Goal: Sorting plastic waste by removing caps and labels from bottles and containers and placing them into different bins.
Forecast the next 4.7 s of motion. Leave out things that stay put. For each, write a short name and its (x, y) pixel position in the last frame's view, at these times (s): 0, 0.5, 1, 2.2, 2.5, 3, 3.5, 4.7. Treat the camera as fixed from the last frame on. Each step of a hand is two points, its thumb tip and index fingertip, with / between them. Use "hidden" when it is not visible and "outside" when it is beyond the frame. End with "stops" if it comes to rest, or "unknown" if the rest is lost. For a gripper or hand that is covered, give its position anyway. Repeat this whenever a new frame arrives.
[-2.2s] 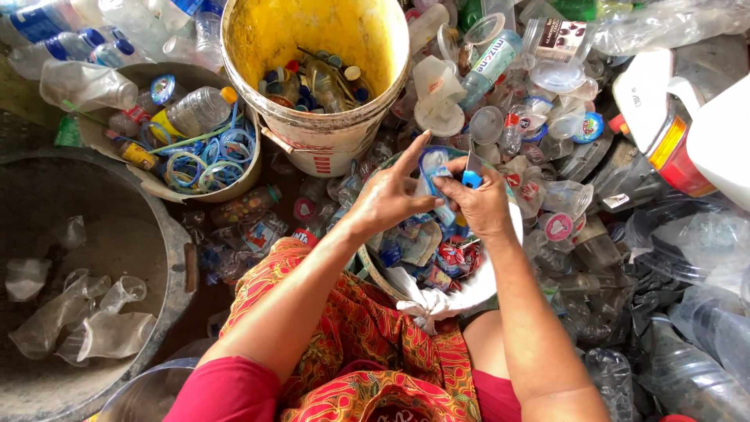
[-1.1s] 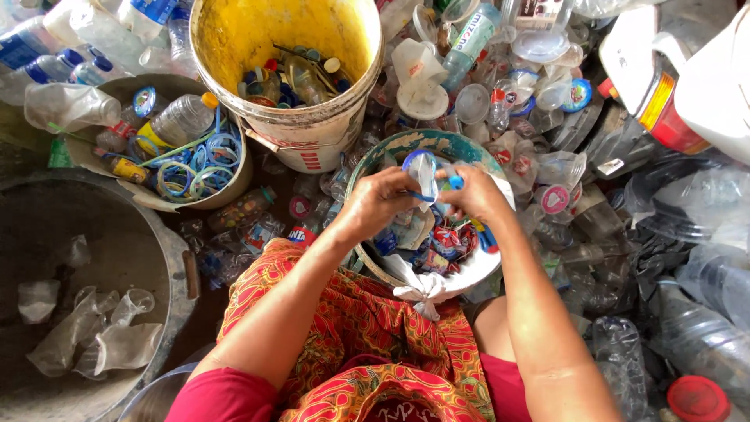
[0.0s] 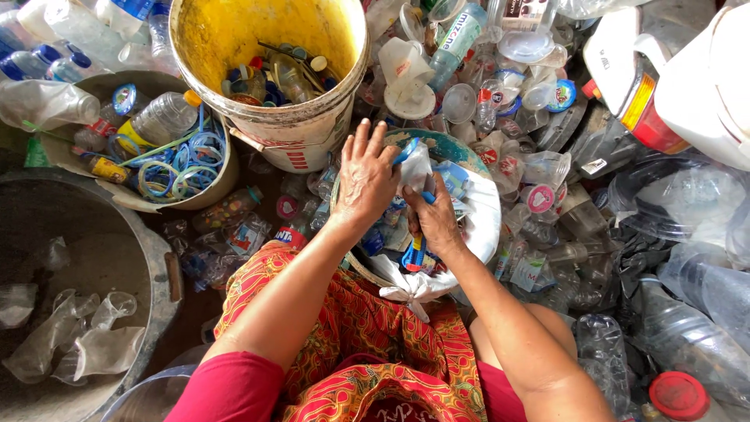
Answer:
blue utility knife: (420, 229) (423, 224) (449, 196) (418, 182) (410, 178) hidden hidden (422, 193)
clear plastic cup: (414, 168) (413, 162) (386, 171) (383, 166) (389, 190) (386, 184) (392, 190) (401, 165)
blue plastic cup rim: (407, 152) (405, 145) (385, 150) (382, 157) (387, 165) (384, 159) (400, 164) (406, 146)
left hand: (397, 165)/(395, 150) (402, 162)/(401, 151) (385, 166)/(382, 159) (385, 178)/(387, 180) (388, 180)/(387, 174) (382, 178)/(385, 179) (398, 171)/(398, 151) (400, 157)/(398, 157)
right hand: (406, 185)/(413, 180) (412, 179)/(417, 176) (457, 162)/(455, 157) (412, 184)/(409, 140) (409, 184)/(402, 165) (407, 186)/(404, 146) (425, 184)/(417, 173) (430, 185)/(426, 158)

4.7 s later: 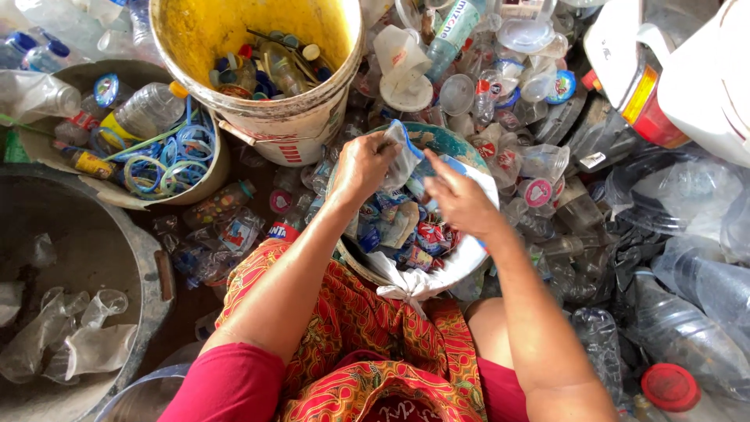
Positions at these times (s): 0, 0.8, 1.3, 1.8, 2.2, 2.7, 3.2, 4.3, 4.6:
blue utility knife: (422, 188) (467, 161) (446, 168) (465, 209) (460, 200) (437, 189) (436, 190) (457, 209) (424, 170)
clear plastic cup: (401, 158) (429, 172) (420, 185) (404, 181) (393, 158) (394, 161) (392, 162) (404, 172) (402, 153)
blue plastic cup rim: (405, 138) (433, 148) (423, 161) (411, 161) (396, 132) (392, 135) (387, 136) (406, 146) (399, 137)
left hand: (400, 150)/(397, 149) (418, 168)/(423, 141) (427, 191)/(435, 176) (411, 176)/(409, 168) (398, 150)/(394, 145) (395, 151)/(394, 148) (395, 153)/(394, 148) (405, 168)/(406, 159) (411, 171)/(405, 154)
right hand: (430, 179)/(426, 151) (438, 159)/(449, 156) (433, 164)/(437, 166) (461, 154)/(450, 160) (459, 192)/(456, 148) (437, 201)/(426, 166) (433, 198)/(421, 162) (441, 174)/(431, 154) (430, 176)/(421, 148)

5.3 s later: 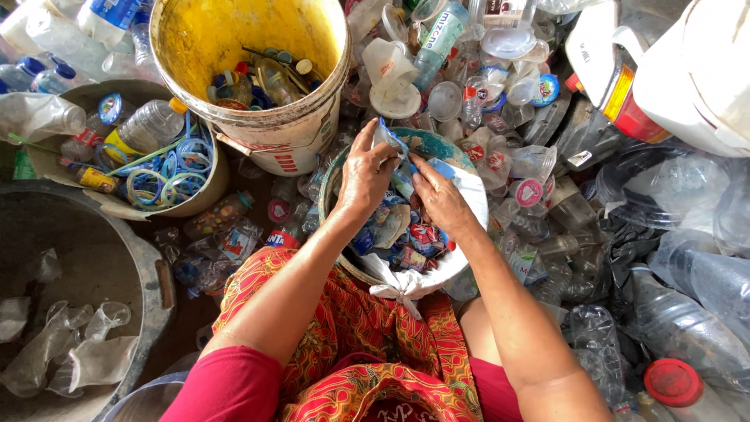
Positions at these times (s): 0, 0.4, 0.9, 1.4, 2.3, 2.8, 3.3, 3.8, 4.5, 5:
blue utility knife: (415, 173) (424, 200) (404, 170) (404, 174) hidden hidden hidden hidden hidden (408, 164)
clear plastic cup: (388, 151) (385, 155) (390, 156) (387, 153) (387, 157) (384, 136) (379, 150) (386, 142) (381, 144) (384, 151)
blue plastic cup rim: (394, 138) (390, 136) (389, 144) (384, 144) (386, 142) (395, 119) (376, 132) (394, 127) (386, 132) (388, 134)
left hand: (400, 158)/(401, 153) (388, 145)/(383, 151) (404, 175)/(398, 161) (389, 160)/(384, 166) (391, 170)/(386, 163) (386, 157)/(392, 136) (382, 154)/(385, 147) (389, 155)/(389, 155) (384, 155)/(382, 154) (381, 152)/(382, 155)
right hand: (419, 174)/(411, 158) (416, 172)/(409, 159) (410, 170)/(406, 142) (406, 186)/(403, 154) (417, 167)/(409, 137) (415, 164)/(414, 132) (399, 178)/(395, 143) (405, 171)/(399, 140) (407, 180)/(399, 149) (410, 167)/(405, 148)

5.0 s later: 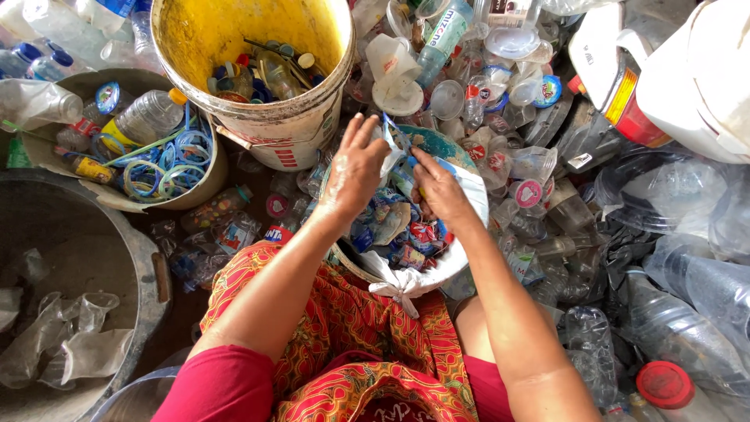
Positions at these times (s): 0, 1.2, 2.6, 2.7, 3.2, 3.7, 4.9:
blue utility knife: (414, 165) (326, 216) (154, 217) (151, 221) (128, 221) (161, 221) (150, 124)
clear plastic cup: (390, 151) (264, 169) (133, 223) (132, 222) (115, 226) (123, 216) (49, 265)
blue plastic cup rim: (395, 135) (246, 133) (117, 191) (114, 195) (102, 197) hidden hidden
left hand: (386, 153)/(388, 155) (288, 181)/(206, 135) (129, 210)/(134, 197) (121, 207)/(132, 199) (102, 225)/(104, 194) (106, 219)/(127, 214) (32, 265)/(5, 244)
right hand: (416, 169)/(411, 149) (318, 196)/(303, 152) (135, 205)/(118, 185) (129, 211)/(110, 191) (127, 225)/(107, 195) (133, 207)/(118, 195) (134, 137)/(152, 109)

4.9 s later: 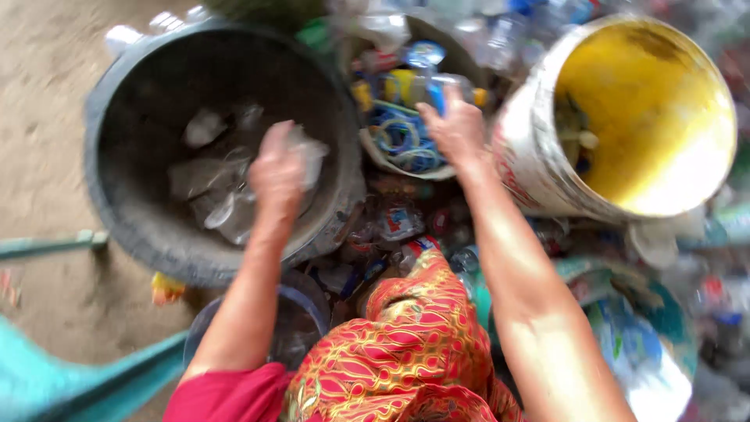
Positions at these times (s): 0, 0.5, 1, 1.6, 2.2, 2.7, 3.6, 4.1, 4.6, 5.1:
blue utility knife: (437, 98) (400, 112) (408, 213) (714, 301) (709, 257) outside (678, 333) (687, 352) (731, 415) outside
small clear plastic bottle: (703, 273) (703, 273) (703, 273) (703, 273) (691, 251) (701, 308) (625, 259) (622, 254) (658, 329) outside
red bottle label: (715, 262) (715, 262) (715, 262) (715, 262) (695, 275) (673, 288) (612, 276) (622, 272) outside outside
left hand: (296, 153)/(293, 125) (248, 171)/(225, 154) (368, 175)/(355, 150) (668, 351)/(686, 330) (666, 359)/(678, 346) (726, 300)/(696, 321) (717, 270)/(715, 248) (730, 257)/(722, 238) outside outside
right hand: (421, 102)/(445, 86) (402, 125)/(412, 103) (424, 222)/(420, 215) (707, 280)/(712, 278) (679, 254)/(696, 257) outside (671, 328)/(680, 321) (676, 337)/(682, 330) (747, 397)/(748, 380) outside

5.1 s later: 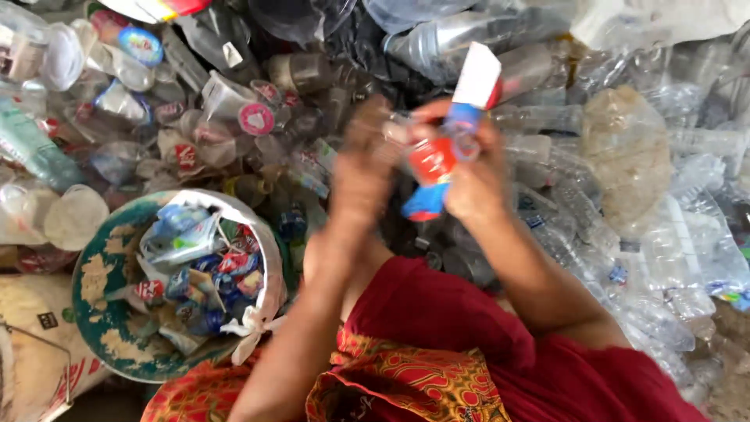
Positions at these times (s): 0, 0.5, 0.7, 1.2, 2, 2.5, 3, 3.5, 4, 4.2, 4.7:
blue utility knife: (451, 147) (320, 126) (221, 218) (193, 119) (146, 189) (136, 186) (127, 182) (133, 167) (128, 178) (129, 156) (109, 188)
small clear plastic bottle: (277, 166) (394, 112) (429, 96) stops
red bottle label: (430, 158) (316, 165) (211, 213) hidden hidden hidden hidden hidden hidden hidden hidden
clear cup with red-printed lid: hidden hidden hidden hidden (108, 214) (116, 216) (84, 200) (113, 196) (78, 212) (78, 213) (112, 216)
left hand: (396, 127)/(377, 110) (176, 219)/(140, 189) (43, 260)/(22, 245) (80, 218)/(77, 203) (67, 209)/(83, 194) (73, 204)/(83, 196) (48, 201)/(54, 189) (155, 218)/(62, 181) (107, 214)/(56, 205) (107, 225)/(13, 207) (152, 226)/(67, 191)
right hand: (444, 150)/(426, 111) (301, 157)/(300, 142) (216, 231)/(228, 215) (199, 128)/(190, 118) (129, 193)/(112, 185) (134, 202)/(107, 194) (105, 192)/(99, 187) (111, 187)/(109, 172) (101, 210)/(107, 208) (107, 189)/(106, 183) (87, 221)/(85, 215)

